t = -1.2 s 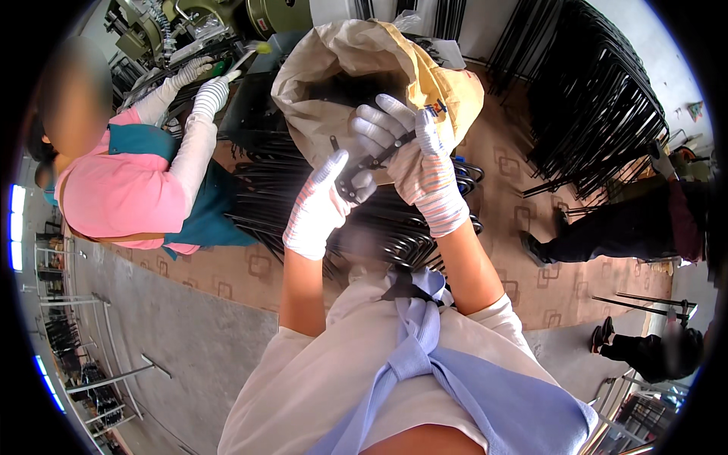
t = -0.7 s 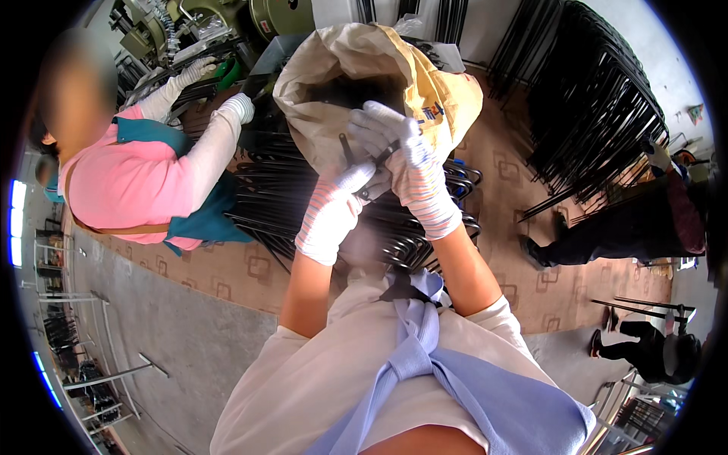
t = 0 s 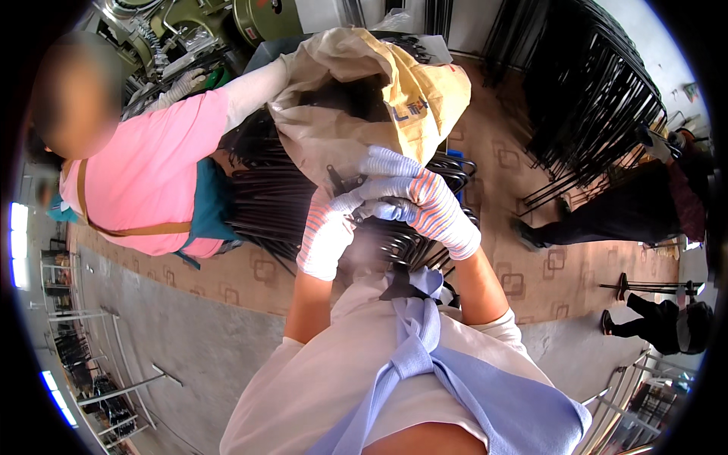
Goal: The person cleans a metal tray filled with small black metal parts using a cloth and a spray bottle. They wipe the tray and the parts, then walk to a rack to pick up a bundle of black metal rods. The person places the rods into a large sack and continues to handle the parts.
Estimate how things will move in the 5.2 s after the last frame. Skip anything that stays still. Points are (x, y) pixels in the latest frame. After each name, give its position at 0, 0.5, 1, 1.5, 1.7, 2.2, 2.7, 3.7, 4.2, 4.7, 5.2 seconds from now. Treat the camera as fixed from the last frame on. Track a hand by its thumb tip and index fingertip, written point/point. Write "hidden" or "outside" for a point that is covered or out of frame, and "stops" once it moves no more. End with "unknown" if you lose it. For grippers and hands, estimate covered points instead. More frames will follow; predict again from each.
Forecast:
black metal folding hinge bracket: (355, 196) (386, 192) (405, 190) (411, 183) (415, 180) (401, 187) (401, 189) (381, 197) (367, 203) (367, 203) (383, 143)
left hand: (360, 191)/(360, 170) (372, 190)/(385, 175) (383, 184)/(405, 177) (395, 190)/(396, 175) (399, 186)/(408, 169) (390, 164)/(402, 158) (370, 155)/(387, 151) (378, 158)/(390, 160) (360, 161)/(373, 162) (366, 165)/(376, 160) (343, 178)/(337, 163)
right hand: (392, 204)/(372, 166) (406, 157)/(395, 147) (419, 154)/(401, 154) (416, 153)/(416, 151) (415, 147)/(408, 156) (399, 170)/(389, 162) (398, 167)/(391, 163) (374, 183)/(375, 181) (364, 194)/(361, 192) (369, 193)/(356, 188) (379, 152)/(370, 150)

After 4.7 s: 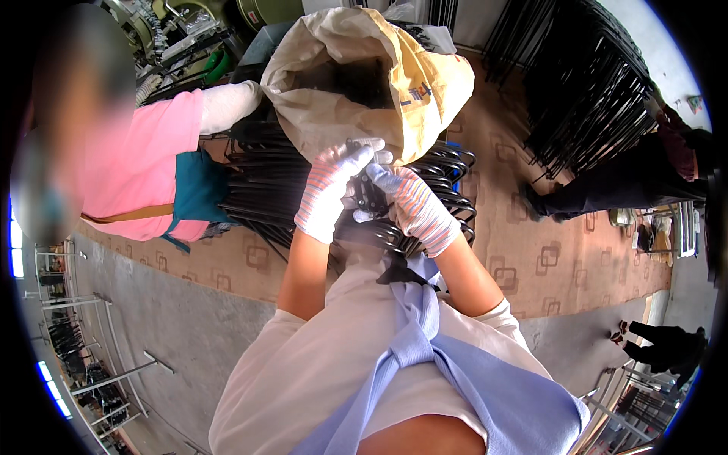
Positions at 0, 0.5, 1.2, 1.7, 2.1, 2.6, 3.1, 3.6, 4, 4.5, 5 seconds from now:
black metal folding hinge bracket: (366, 188) (387, 126) (339, 154) (352, 154) (363, 154) (377, 154) (310, 142) hidden hidden hidden hidden
left hand: (368, 148)/(378, 144) (343, 162)/(337, 146) (366, 126)/(382, 121) (487, 144)/(496, 145) (478, 139)/(489, 144) (316, 120)/(342, 119) (305, 133)/(315, 122) (353, 84)/(347, 74) (387, 92)/(385, 84) (355, 76)/(352, 71) (318, 93)/(331, 83)
right hand: (369, 177)/(356, 171) (382, 135)/(373, 133) (333, 173)/(323, 158) (363, 144)/(364, 128) (361, 146)/(363, 132) (375, 174)/(382, 154) (360, 214)/(349, 210) (399, 213)/(386, 208) (405, 219)/(390, 214) (392, 224)/(377, 221) (399, 165)/(381, 158)

